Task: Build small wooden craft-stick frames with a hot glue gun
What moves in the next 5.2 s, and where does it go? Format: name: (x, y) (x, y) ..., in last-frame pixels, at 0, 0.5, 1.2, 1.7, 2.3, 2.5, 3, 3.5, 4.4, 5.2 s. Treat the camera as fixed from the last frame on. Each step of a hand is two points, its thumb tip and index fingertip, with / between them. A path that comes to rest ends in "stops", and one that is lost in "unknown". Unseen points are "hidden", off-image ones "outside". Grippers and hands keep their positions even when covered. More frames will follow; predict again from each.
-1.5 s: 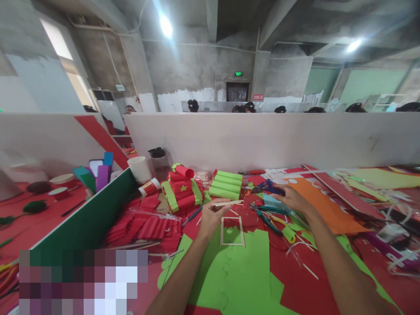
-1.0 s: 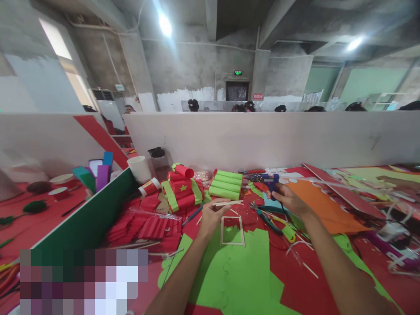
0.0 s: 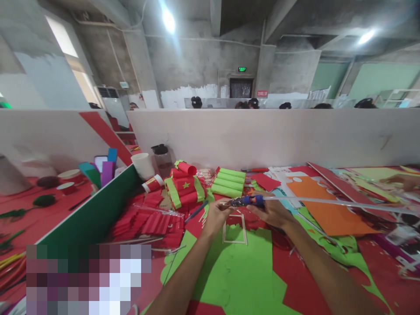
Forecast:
blue hot glue gun: (252, 201) (251, 201) (252, 201) (252, 199) (253, 199) (253, 199) (254, 198) (256, 197) (260, 195) (262, 193)
right hand: (248, 206)/(253, 207) (246, 207)/(252, 208) (247, 206)/(251, 206) (249, 205)/(252, 204) (249, 202)/(255, 205) (249, 202)/(256, 205) (251, 201)/(258, 206) (252, 200)/(261, 207) (256, 199)/(263, 207) (259, 198)/(259, 202)

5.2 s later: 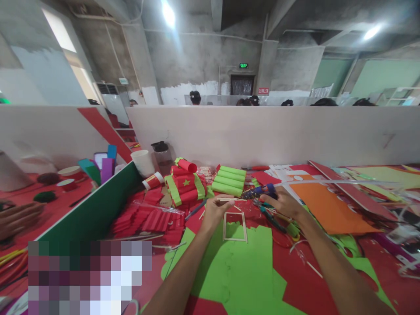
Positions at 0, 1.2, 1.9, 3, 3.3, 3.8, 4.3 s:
blue hot glue gun: (263, 191) (262, 191) (266, 189) (268, 187) (267, 191) (270, 185) (270, 188)
right hand: (260, 196)/(260, 200) (259, 195)/(264, 204) (262, 193)/(267, 200) (264, 191)/(276, 203) (265, 193)/(275, 205) (272, 200)/(276, 199) (272, 196)/(276, 196)

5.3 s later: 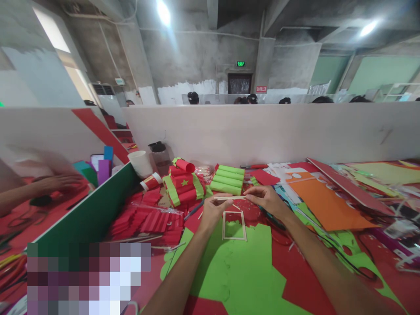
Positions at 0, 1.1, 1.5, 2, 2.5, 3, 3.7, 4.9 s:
glued wooden craft-stick strip: (230, 198) (230, 197) (230, 197) (230, 197) (230, 197) (230, 196) (239, 197) (239, 198)
left hand: (234, 201)/(232, 198) (234, 200)/(231, 196) (233, 200)/(230, 194) (234, 200)/(230, 196) (234, 200)/(229, 193) (234, 199)/(228, 191) (222, 208)/(225, 203) (229, 209)/(232, 210)

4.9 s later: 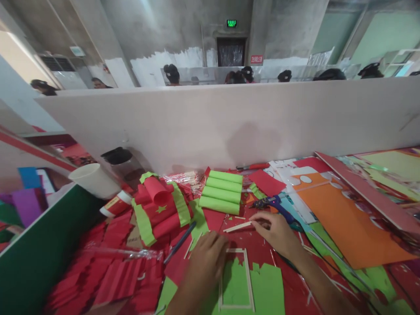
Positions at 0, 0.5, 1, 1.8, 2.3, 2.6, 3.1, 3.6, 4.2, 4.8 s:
glued wooden craft-stick strip: (238, 227) (235, 235) stops
left hand: (225, 246)/(230, 245) (212, 236)/(218, 233) (219, 237)/(223, 226) (220, 237)/(223, 225) (221, 237)/(223, 226) (220, 237)/(223, 227) (219, 238)/(223, 227) (218, 237)/(221, 227) stops
right hand: (254, 223)/(249, 224) (256, 232)/(249, 235) (253, 236)/(245, 229) stops

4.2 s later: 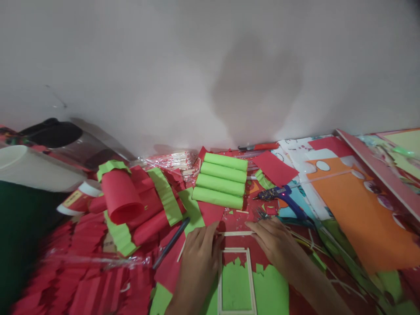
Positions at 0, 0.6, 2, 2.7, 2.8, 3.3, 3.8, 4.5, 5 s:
pair of loose wooden craft sticks: hidden hidden (198, 255) (219, 264) (223, 266) (241, 275) (243, 281) (247, 268) (241, 271)
left hand: (218, 237)/(221, 228) (218, 237)/(222, 227) (181, 236)/(186, 230) (188, 263)/(197, 258) (196, 261)/(203, 261) (248, 280)/(241, 280) (255, 294)/(245, 280) (254, 287)/(250, 263) (241, 275)/(238, 258)
right hand: (257, 233)/(245, 227) (257, 233)/(245, 227) (261, 230)/(251, 224) (257, 236)/(250, 236) (257, 240)/(249, 239) (243, 272)/(239, 263) (242, 263)/(241, 253) (255, 249)/(254, 239) (248, 270)/(246, 252)

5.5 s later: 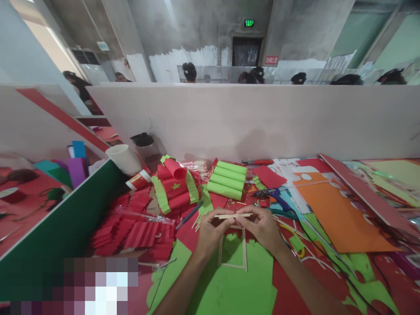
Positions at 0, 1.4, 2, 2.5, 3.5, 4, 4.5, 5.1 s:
blue hot glue gun: (273, 194) (273, 194) (273, 194) (273, 194) (273, 194) (273, 194) (272, 194) (280, 176)
right hand: (237, 219)/(236, 217) (236, 222)/(235, 217) (236, 222)/(234, 220) (236, 223)/(235, 220) (236, 222)/(234, 218) (269, 197)/(269, 196) (277, 200)/(282, 205) (287, 187)/(285, 188)

